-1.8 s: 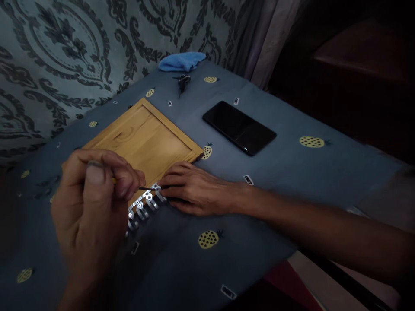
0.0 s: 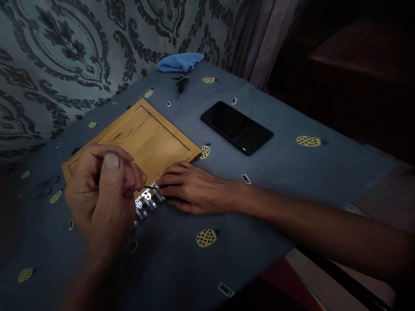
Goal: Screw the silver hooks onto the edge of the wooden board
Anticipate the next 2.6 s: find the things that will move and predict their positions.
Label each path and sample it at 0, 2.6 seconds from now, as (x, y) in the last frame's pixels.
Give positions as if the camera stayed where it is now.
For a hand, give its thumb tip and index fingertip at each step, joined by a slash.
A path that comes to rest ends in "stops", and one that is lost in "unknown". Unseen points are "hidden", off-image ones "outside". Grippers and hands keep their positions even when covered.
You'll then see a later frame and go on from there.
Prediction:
yellow-handled screwdriver: (143, 186) (96, 186)
left hand: (118, 145)/(132, 164) (93, 182)/(80, 179)
right hand: (168, 202)/(157, 197) (166, 188)/(157, 188)

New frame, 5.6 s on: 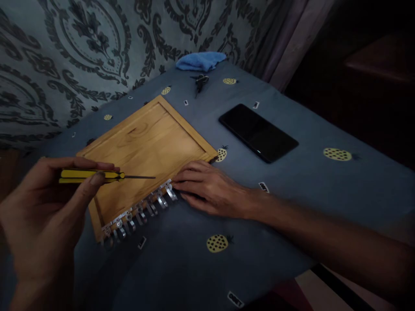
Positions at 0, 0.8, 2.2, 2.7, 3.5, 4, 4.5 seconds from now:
yellow-handled screwdriver: (109, 176) (131, 184) stops
small silver hook: hidden hidden (45, 192) (45, 192) (41, 197) (67, 199) (63, 202)
left hand: (105, 169)/(94, 162) (120, 191)/(120, 190) (58, 184)/(49, 181) unknown
right hand: (179, 195)/(168, 192) (181, 190)/(167, 191) (179, 185)/(172, 181) stops

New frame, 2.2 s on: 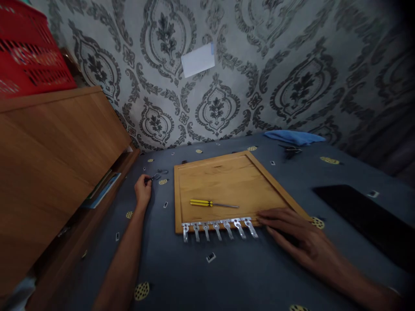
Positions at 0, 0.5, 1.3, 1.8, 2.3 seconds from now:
small silver hook: (154, 178) (154, 178) (151, 180) (163, 190) (167, 190)

